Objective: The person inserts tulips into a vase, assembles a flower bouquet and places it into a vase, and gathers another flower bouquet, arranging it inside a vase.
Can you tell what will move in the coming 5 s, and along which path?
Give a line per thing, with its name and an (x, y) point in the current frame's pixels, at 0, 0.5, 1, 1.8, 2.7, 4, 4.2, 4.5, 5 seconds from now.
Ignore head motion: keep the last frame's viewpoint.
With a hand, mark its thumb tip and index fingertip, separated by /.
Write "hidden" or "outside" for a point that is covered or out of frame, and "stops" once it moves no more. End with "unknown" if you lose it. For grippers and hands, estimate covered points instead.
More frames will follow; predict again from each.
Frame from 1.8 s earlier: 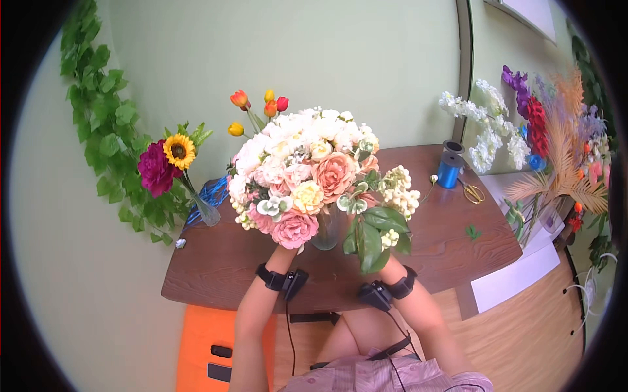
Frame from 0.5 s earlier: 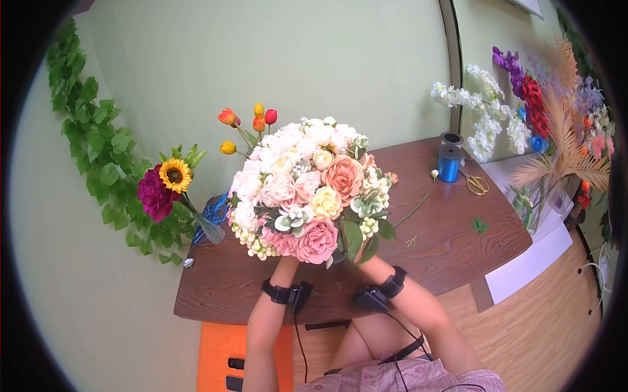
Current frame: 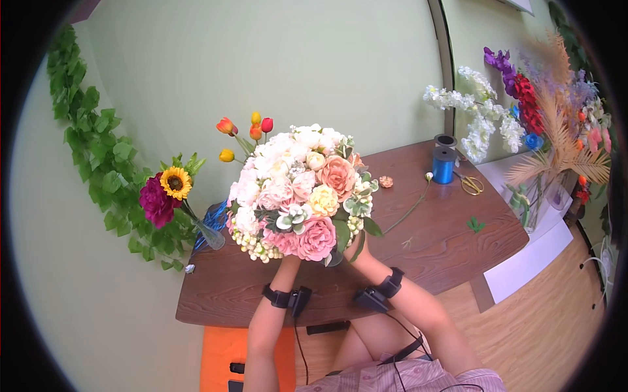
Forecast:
left hand: (312, 233)/(304, 217) (303, 282)/(298, 257) (339, 216)/(341, 179) (326, 229)/(310, 178) (297, 221)/(276, 174) (303, 225)/(286, 183) (346, 228)/(339, 186) (359, 213)/(366, 176) (354, 214)/(360, 193)
right hand: (332, 233)/(332, 222) (330, 230)/(329, 216) (327, 228)/(327, 216) (349, 229)/(345, 216) (363, 180)/(361, 161) (397, 188)/(381, 165) (384, 222)/(374, 187) (368, 227)/(392, 168) (361, 221)/(376, 170)

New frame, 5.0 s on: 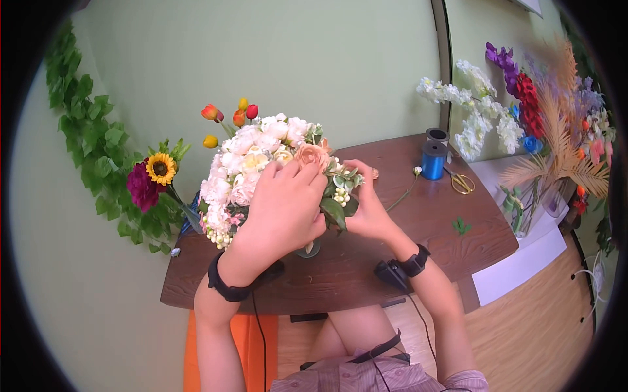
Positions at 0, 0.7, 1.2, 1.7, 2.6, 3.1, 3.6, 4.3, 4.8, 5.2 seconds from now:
pink and white rose bouquet: (275, 180) (274, 180) (275, 179) (269, 182) (259, 188) (283, 183) (289, 180) (268, 193) (280, 191) (262, 195)
clear glass vase: (308, 249) (308, 249) (308, 249) (308, 249) (308, 249) (308, 249) (301, 246) (303, 251) (305, 254) (293, 257)
left hand: (314, 209)/(321, 187) (310, 219)/(316, 194) (305, 222)/(310, 176) (301, 220)/(292, 176) (189, 214)/(192, 189) (224, 232)/(231, 223) (279, 233)/(272, 216) unknown
right hand: (327, 216)/(347, 162) (326, 209)/(341, 161) (333, 214)/(352, 158) (348, 192)/(359, 152) (321, 215)/(320, 191) (335, 230)/(333, 220) (308, 231)/(311, 203) (303, 238)/(298, 218) (343, 208)/(340, 197) (269, 227)/(237, 205)

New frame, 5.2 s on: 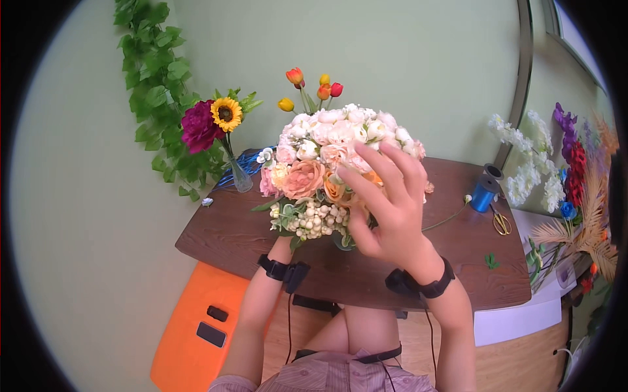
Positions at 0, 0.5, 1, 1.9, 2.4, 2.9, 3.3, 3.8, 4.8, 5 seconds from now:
left hand: (315, 217)/(318, 200) (314, 221)/(316, 201) (263, 204)/(264, 196) (302, 217)/(302, 212) (298, 221)/(309, 203) (307, 213)/(319, 200) (314, 210)/(336, 196) (316, 218)/(330, 211) (246, 181)/(265, 176) (261, 180)/(278, 178)
right hand: (369, 206)/(352, 174) (368, 212)/(361, 197) (354, 203)/(340, 178) (370, 217)/(364, 210) (369, 224)/(358, 213) (374, 223)/(361, 182) (367, 201)/(355, 173) (379, 215)/(373, 201) (360, 236)/(368, 221) (351, 234)/(352, 219)

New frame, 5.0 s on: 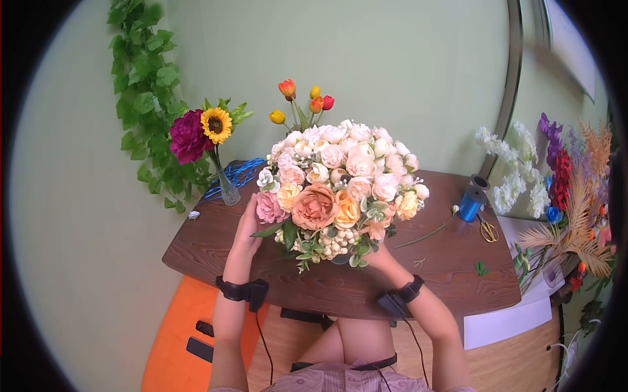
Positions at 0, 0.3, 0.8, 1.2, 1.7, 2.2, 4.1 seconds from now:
pink and white rose bouquet: (339, 189) (336, 186) (331, 169) (332, 175) (334, 171) (331, 170) (350, 168)
clear glass vase: (339, 259) (336, 250) (330, 238) (331, 241) (336, 244) hidden (345, 228)
left hand: (254, 195)/(271, 193) (267, 204)/(276, 199) (234, 177)/(231, 165) (322, 183)/(318, 148) (339, 202)/(341, 165) (370, 229)/(383, 205) (250, 164)/(260, 159)
right hand: (346, 248)/(346, 234) (335, 238)/(338, 217) (323, 221)/(332, 201) (329, 226)/(337, 204) (329, 224)/(336, 207) (326, 222)/(336, 198) (358, 215)/(362, 193)

